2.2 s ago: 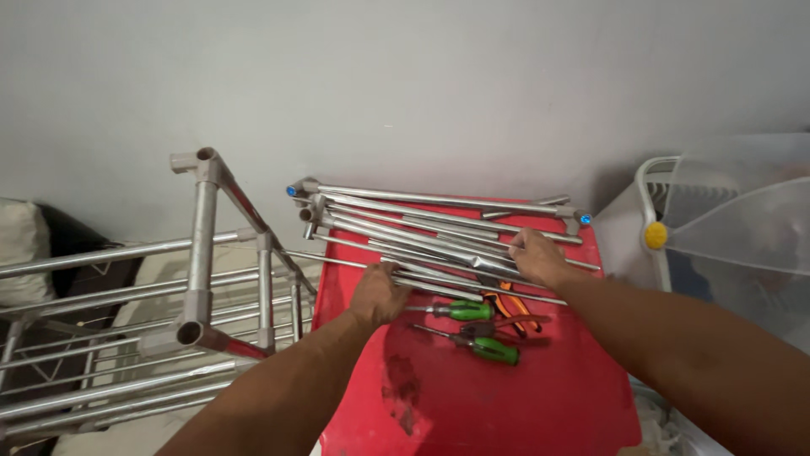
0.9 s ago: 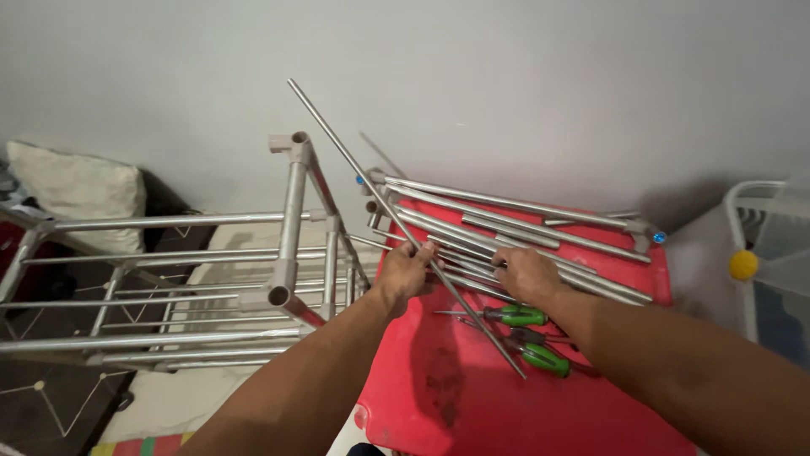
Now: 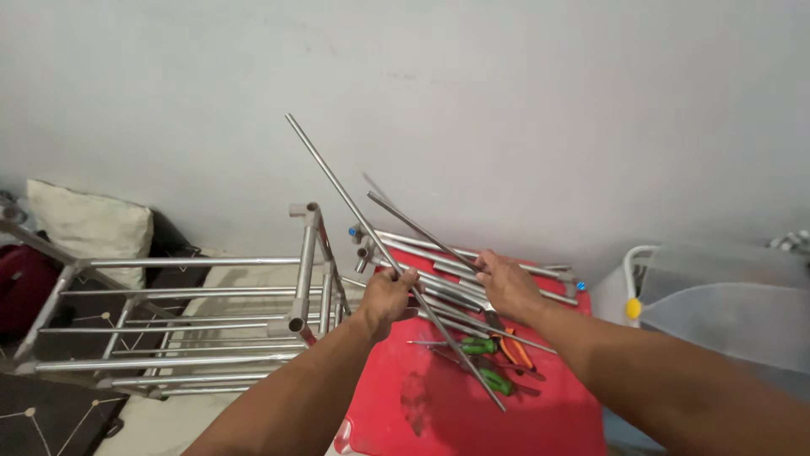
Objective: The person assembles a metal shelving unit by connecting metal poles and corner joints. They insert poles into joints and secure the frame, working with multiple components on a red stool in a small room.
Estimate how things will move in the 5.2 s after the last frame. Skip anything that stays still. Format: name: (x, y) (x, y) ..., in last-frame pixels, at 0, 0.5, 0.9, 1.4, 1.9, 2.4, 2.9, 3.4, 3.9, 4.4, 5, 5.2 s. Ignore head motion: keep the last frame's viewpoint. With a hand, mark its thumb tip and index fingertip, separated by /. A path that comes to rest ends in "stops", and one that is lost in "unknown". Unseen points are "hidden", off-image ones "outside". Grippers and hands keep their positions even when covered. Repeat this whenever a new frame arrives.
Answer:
thin long metal rod: (400, 272) (417, 284) (454, 315) (381, 391) outside outside outside outside outside outside outside outside
thin long metal rod: (466, 261) (513, 253) (559, 302) outside outside outside outside outside outside outside outside outside
left hand: (412, 270)/(416, 280) (436, 279)/(439, 287) (473, 306)/(469, 306) (409, 377)/(405, 373) outside outside outside outside outside outside outside outside/(18, 395)
right hand: (478, 275)/(481, 264) (506, 260)/(506, 246) (526, 290)/(517, 273) (492, 422)/(471, 398) outside outside outside outside outside outside (145, 451)/(176, 437) (172, 397)/(187, 387)

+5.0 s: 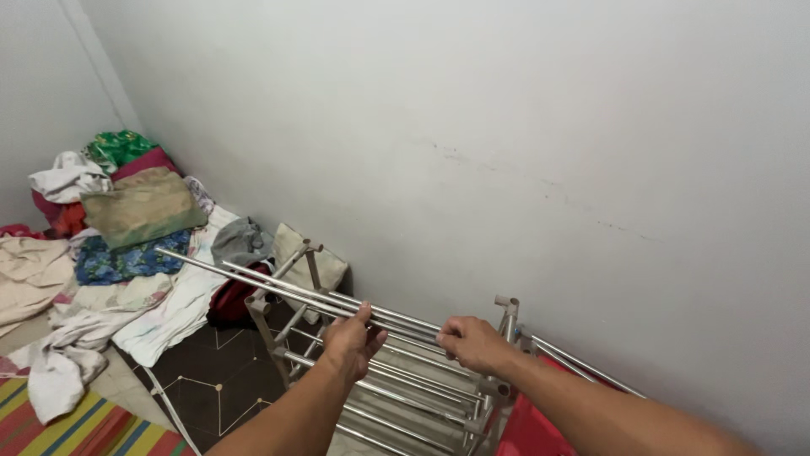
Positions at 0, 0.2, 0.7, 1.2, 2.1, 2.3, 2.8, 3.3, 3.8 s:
thin long metal rod: (332, 312) (345, 299) (356, 266) (357, 250) (366, 244) (367, 244) (372, 239) (390, 237) (422, 244)
thin long metal rod: (382, 319) (388, 305) (388, 273) (390, 258) (396, 253) (397, 253) (395, 246) (405, 242) (440, 252)
left hand: (366, 304)/(365, 312) (371, 292)/(374, 302) (379, 267)/(381, 269) (380, 250)/(379, 257) (385, 247)/(386, 249) (384, 246)/(386, 248) (389, 241)/(388, 238) (415, 248)/(412, 248) (435, 240)/(435, 246)
right hand: (440, 337)/(444, 342) (445, 324)/(445, 325) (435, 288)/(432, 288) (430, 277)/(430, 279) (431, 268)/(432, 270) (430, 268)/(431, 270) (420, 258)/(424, 269) (423, 274)/(432, 276) (453, 277)/(464, 291)

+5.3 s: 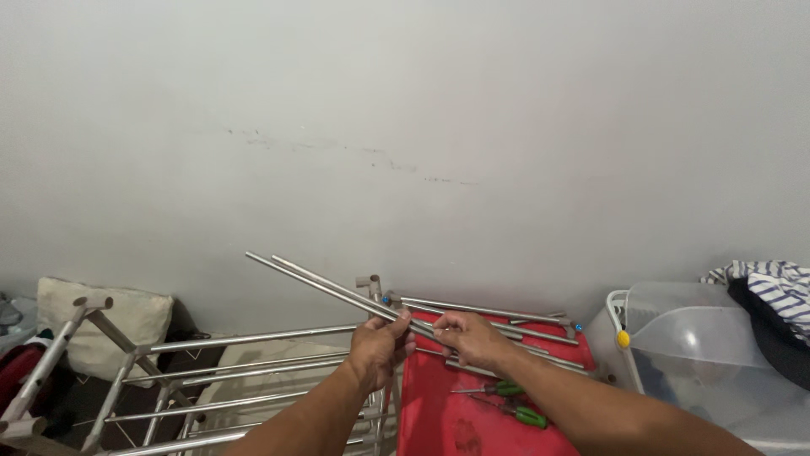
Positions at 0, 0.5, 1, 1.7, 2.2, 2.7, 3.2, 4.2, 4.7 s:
thin long metal rod: (386, 317) (392, 317) (439, 306) (452, 363) (453, 381) (453, 383) (458, 393) (462, 407) (462, 407)
thin long metal rod: (405, 318) (405, 316) (448, 307) (458, 362) (458, 381) (458, 384) (463, 391) (468, 397) (468, 397)
left hand: (406, 312)/(407, 318) (420, 326)/(418, 335) (453, 340)/(451, 322) (441, 390)/(427, 362) (444, 406)/(433, 363) (440, 408)/(431, 369) (442, 408)/(432, 371) (436, 370)/(427, 343) (437, 353)/(430, 324)
right hand: (435, 332)/(433, 336) (430, 341)/(431, 335) (472, 344)/(475, 328) (490, 391)/(489, 377) (484, 399)/(477, 382) (481, 406)/(477, 381) (475, 409)/(475, 381) (503, 326)/(507, 322) (509, 316)/(508, 302)

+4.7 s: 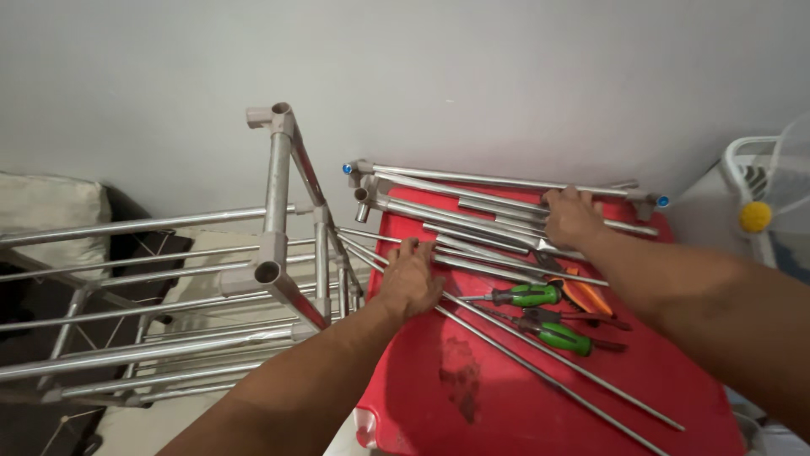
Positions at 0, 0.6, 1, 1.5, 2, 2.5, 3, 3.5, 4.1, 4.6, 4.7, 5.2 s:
thick metal tube: (513, 203) (533, 204) (581, 191) hidden hidden hidden hidden hidden hidden hidden hidden outside
left hand: (441, 283)/(430, 241) (438, 278)/(427, 237) (444, 261)/(431, 223) (460, 165)/(461, 186) (222, 237)/(256, 248) unknown
right hand: (550, 220)/(548, 199) (554, 215)/(554, 198) (560, 223)/(561, 204) (561, 249)/(563, 215) (715, 355)/(673, 320) outside/(568, 387) outside outside (56, 396)/(90, 348) (105, 369)/(129, 330) (103, 368)/(128, 333) (101, 363)/(118, 330)

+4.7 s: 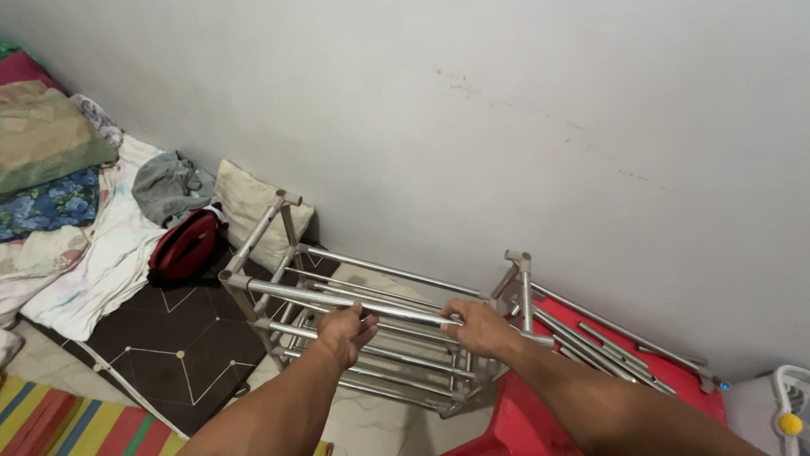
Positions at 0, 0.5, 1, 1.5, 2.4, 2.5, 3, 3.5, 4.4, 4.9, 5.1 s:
thick metal tube: (392, 312) (392, 306) (400, 306) (398, 307) (398, 306) (398, 306) (399, 307) (393, 309) (522, 307) (659, 355) (689, 368)
left hand: (357, 303)/(361, 306) (358, 302)/(361, 305) (359, 303)/(365, 308) (364, 307)/(370, 311) (361, 306)/(366, 310) (362, 306)/(367, 309) (361, 305)/(366, 309) (359, 305)/(365, 310) (500, 294)/(497, 297) (585, 326)/(582, 328) (598, 340)/(590, 337)
right hand: (446, 328)/(446, 314) (445, 325)/(446, 312) (447, 328)/(448, 314) (444, 329)/(444, 315) (446, 330)/(446, 316) (445, 329)/(445, 314) (439, 331)/(439, 315) (435, 335)/(436, 321) (517, 350)/(522, 341) (625, 385)/(622, 367) (647, 392)/(647, 371)

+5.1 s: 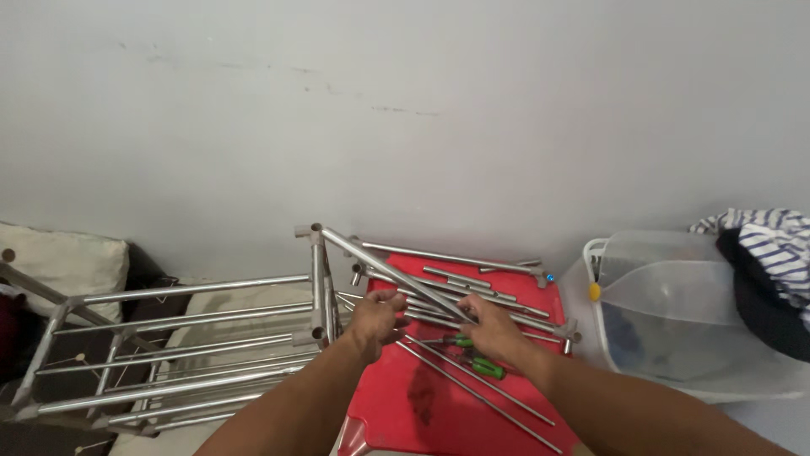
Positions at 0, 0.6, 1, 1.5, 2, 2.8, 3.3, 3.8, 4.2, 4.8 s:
thick metal tube: (443, 303) (464, 321) (458, 311) (445, 316) (445, 316) (445, 316) (445, 316) hidden hidden hidden
left hand: (401, 298)/(400, 295) (425, 341)/(412, 312) (424, 347)/(414, 315) (400, 334)/(396, 322) (346, 344)/(360, 356) (346, 301)/(340, 304) (348, 307)/(352, 306) (337, 312)/(341, 319) (336, 266)/(345, 271) (364, 261)/(368, 268)
right hand: (462, 329)/(460, 307) (475, 341)/(467, 326) (476, 333)/(466, 316) (463, 330)/(461, 307) (346, 299)/(344, 320) (332, 273)/(327, 290) (333, 273)/(330, 290) (338, 263)/(328, 284) (356, 234)/(345, 262) (356, 239)/(355, 255)

